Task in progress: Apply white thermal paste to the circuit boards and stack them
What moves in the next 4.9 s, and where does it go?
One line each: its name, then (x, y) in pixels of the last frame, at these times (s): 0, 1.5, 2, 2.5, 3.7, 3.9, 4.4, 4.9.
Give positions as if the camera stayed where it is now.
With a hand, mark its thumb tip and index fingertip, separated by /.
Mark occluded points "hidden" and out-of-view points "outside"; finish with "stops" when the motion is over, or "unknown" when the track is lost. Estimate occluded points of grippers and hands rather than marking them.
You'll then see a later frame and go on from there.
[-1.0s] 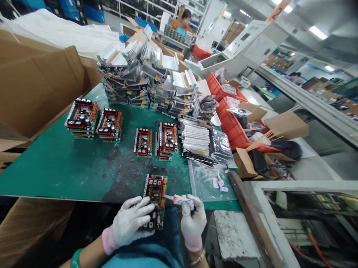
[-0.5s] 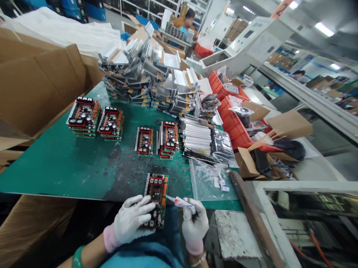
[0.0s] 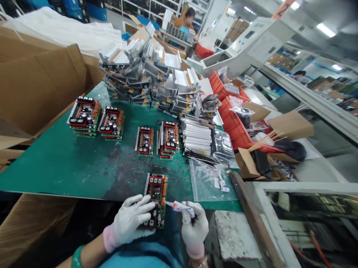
white thermal paste tube: (182, 208) hidden hidden (181, 184) (179, 186) (177, 194) (148, 198) (172, 203)
red and green circuit board: (156, 200) (143, 136) stops
red and green circuit board: (111, 121) (111, 121) (112, 134) (157, 196) (159, 200) (159, 200) (158, 197) (159, 200)
left hand: (154, 227)/(149, 218) (128, 144)/(124, 131) (117, 155)/(121, 148) (156, 229)/(161, 217) (156, 220)/(157, 201) (156, 219)/(157, 201) (157, 221)/(155, 197) (158, 221)/(158, 200)

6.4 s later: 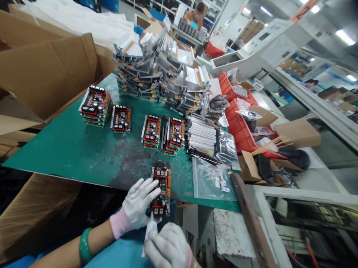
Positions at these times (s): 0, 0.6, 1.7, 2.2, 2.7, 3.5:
white thermal paste tube: (150, 231) (193, 197) (188, 185) (189, 189) (185, 197) (187, 202)
left hand: (158, 210)/(160, 191) (161, 215)/(161, 205) (157, 215)/(155, 207) stops
right hand: (147, 245)/(145, 240) (197, 200)/(202, 198) (190, 185)/(191, 183) (190, 189)/(191, 188) (189, 198)/(188, 196) (190, 203)/(188, 201)

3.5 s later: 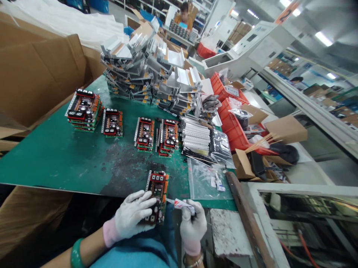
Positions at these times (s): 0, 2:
white thermal paste tube: (183, 205) (218, 183)
red and green circuit board: (157, 197) (144, 127)
left hand: (153, 222)/(151, 213) (155, 192)/(158, 181)
right hand: (186, 206)/(184, 204) (220, 184)/(219, 183)

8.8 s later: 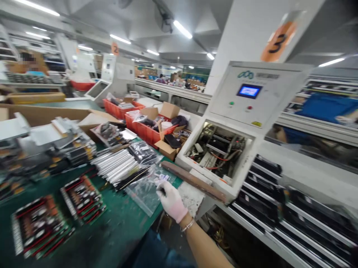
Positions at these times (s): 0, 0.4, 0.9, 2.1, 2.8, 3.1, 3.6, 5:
white thermal paste tube: (161, 188) (166, 187) (166, 188) (109, 240) (93, 259) (112, 241) outside outside
right hand: (160, 191)/(156, 191) (167, 187)/(170, 185) (165, 193)/(169, 190) (109, 239)/(111, 232) (95, 253)/(92, 257) (112, 239)/(111, 242) outside outside

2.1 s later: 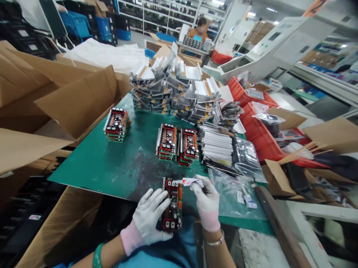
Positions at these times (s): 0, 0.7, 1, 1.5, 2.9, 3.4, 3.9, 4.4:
white thermal paste tube: (191, 182) (183, 182) (195, 187) (182, 200) (188, 222) (192, 241) (166, 239) (210, 213)
left hand: (172, 231)/(170, 200) (173, 226)/(172, 203) (174, 227)/(172, 203) (173, 225)/(172, 203) (175, 227)/(172, 202) (176, 227)/(172, 202) (173, 221)/(173, 201) (176, 229)/(174, 214)
right hand: (193, 182)/(193, 178) (186, 181)/(183, 180) (197, 186)/(195, 186) (184, 207)/(180, 206) (188, 221)/(185, 221) (197, 247)/(193, 244) (160, 258)/(160, 256) (209, 223)/(215, 220)

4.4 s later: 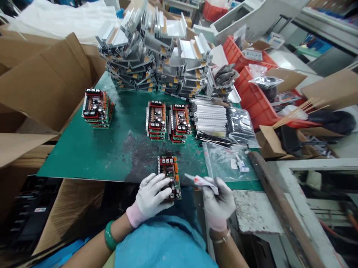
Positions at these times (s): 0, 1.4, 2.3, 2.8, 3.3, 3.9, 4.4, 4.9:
white thermal paste tube: (204, 182) (196, 165) (195, 178) (196, 181) (196, 186) (212, 178) (196, 168) (200, 165)
red and green circuit board: (168, 178) (169, 178) (169, 178) (169, 178) (170, 178) (163, 160) (152, 113) (153, 110)
left hand: (173, 200)/(171, 188) (171, 198)/(167, 193) (171, 199)/(167, 194) (170, 199)/(167, 194) (170, 199)/(167, 194) (164, 181)/(161, 179) (155, 127)/(151, 113) (96, 123)/(93, 111)
right hand: (202, 191)/(208, 188) (197, 165)/(197, 164) (197, 178)/(196, 177) (198, 181)/(196, 180) (199, 185)/(196, 184) (214, 178)/(213, 177) (200, 167)/(198, 166) (203, 164)/(206, 160)

